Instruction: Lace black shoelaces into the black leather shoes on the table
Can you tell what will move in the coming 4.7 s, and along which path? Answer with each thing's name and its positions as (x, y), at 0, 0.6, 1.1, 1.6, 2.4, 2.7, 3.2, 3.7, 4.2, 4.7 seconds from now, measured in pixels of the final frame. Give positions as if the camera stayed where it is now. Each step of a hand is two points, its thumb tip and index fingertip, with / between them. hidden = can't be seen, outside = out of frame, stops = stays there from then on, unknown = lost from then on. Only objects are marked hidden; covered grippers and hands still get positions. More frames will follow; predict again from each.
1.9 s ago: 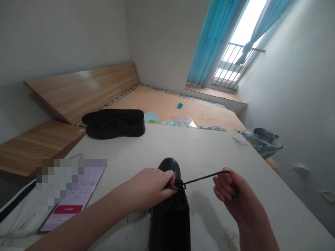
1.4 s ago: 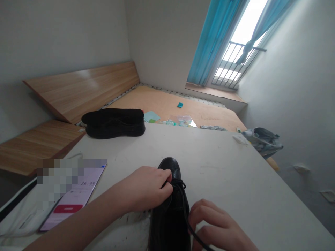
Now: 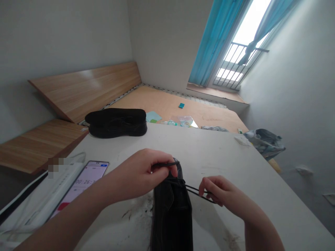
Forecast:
black leather shoe: (172, 213) (172, 213) (172, 213) (172, 213) (173, 217) (174, 216) (175, 216) (175, 214) (176, 235) (177, 221)
black shoelace: (189, 188) (199, 197) (194, 203) (190, 181) (205, 180) (191, 180) (194, 171) (219, 167) (203, 180) (207, 177)
left hand: (163, 170)/(172, 181) (184, 180)/(182, 193) (185, 205)/(172, 224) (187, 176)/(168, 197) (187, 174)/(188, 189) (185, 181)/(187, 188) (176, 166)/(182, 167) (176, 169)/(177, 179) (189, 219)/(193, 200) (180, 192)/(178, 194)
right hand: (199, 177)/(201, 197) (217, 198)/(221, 219) (201, 182)/(191, 177) (198, 166)/(192, 181) (219, 185)/(214, 167) (186, 185)/(183, 181) (199, 171)/(190, 173) (230, 166)/(224, 167) (206, 180)/(200, 187) (207, 204)/(199, 197)

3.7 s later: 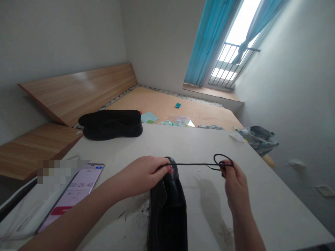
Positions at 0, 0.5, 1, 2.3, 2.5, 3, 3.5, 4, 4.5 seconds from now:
black leather shoe: (168, 211) (169, 231) (170, 217) (170, 220) (167, 220) (163, 214) (159, 208) (160, 208) (164, 210)
black shoelace: (212, 164) (195, 177) (201, 174) stops
black insole: hidden hidden hidden (178, 209) (202, 230) (185, 207) (172, 189) (172, 190) (177, 190)
left hand: (169, 167)/(170, 176) (182, 214)/(186, 196) (174, 189)/(172, 192) (174, 188)/(173, 188) (174, 191)/(175, 188) unknown
right hand: (222, 162)/(217, 163) (199, 176)/(193, 183) (199, 199)/(192, 193) (184, 221)/(180, 221) (221, 225)/(219, 224) unknown

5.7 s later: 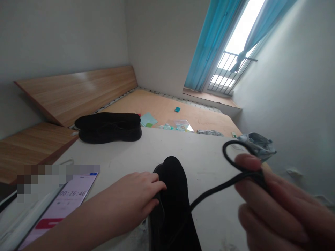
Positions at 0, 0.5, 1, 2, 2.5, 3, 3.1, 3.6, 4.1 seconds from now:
black leather shoe: (160, 223) (171, 228) (160, 201) (167, 224) (182, 222) (138, 168) (131, 159) (108, 149) (101, 144)
black leather shoe: (110, 132) (110, 132) (110, 132) (110, 132) (110, 132) (110, 132) (110, 132) (110, 132) (107, 123)
black shoelace: (233, 174) (176, 180) (166, 191) hidden hidden hidden hidden hidden hidden
black insole: (177, 204) (177, 204) (173, 191) (100, 132) stops
left hand: (155, 198)/(166, 195) (165, 221)/(171, 233) (157, 250)/(166, 246) (161, 216)/(169, 214) (163, 199)/(170, 204) (166, 220)/(183, 210) (171, 222)/(183, 220) (170, 227)/(178, 228) (166, 223)/(174, 224)
right hand: (255, 177)/(239, 172) (177, 163)/(176, 159) (178, 226)/(166, 197) unknown

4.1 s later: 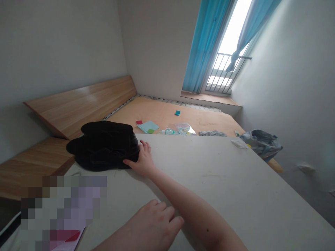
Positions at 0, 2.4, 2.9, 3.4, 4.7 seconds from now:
black leather shoe: (110, 135) (171, 212) (170, 230) stops
black shoelace: hidden hidden (172, 199) (211, 226) hidden
black insole: (107, 127) (107, 127) (107, 127) (107, 127) (184, 195)
left hand: (173, 229)/(181, 231) (160, 198)/(165, 191) (175, 192)/(175, 203) (192, 234)/(209, 204) (168, 185)/(165, 187)

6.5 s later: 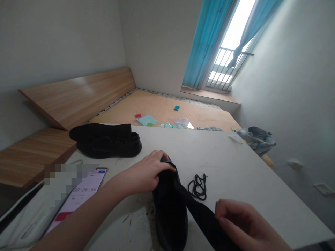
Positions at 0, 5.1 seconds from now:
black leather shoe: (171, 209) (168, 192)

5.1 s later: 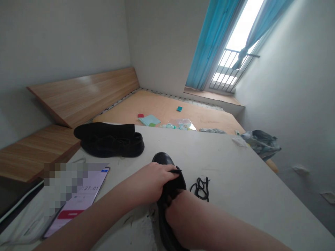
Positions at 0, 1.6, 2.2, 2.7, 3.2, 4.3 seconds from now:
black leather shoe: (171, 195) (175, 179) (177, 199) (177, 199) (177, 199) (178, 205)
black shoelace: (200, 189) (190, 180) (179, 157) (171, 147) (184, 158) (192, 184)
left hand: (162, 183)/(182, 179) (180, 217)/(181, 213) (149, 130)/(152, 138) unknown
right hand: (168, 221)/(164, 209) (188, 182)/(186, 181) (202, 164)/(202, 161) (240, 157)/(246, 156) (252, 161)/(258, 163) (192, 190)/(190, 190)

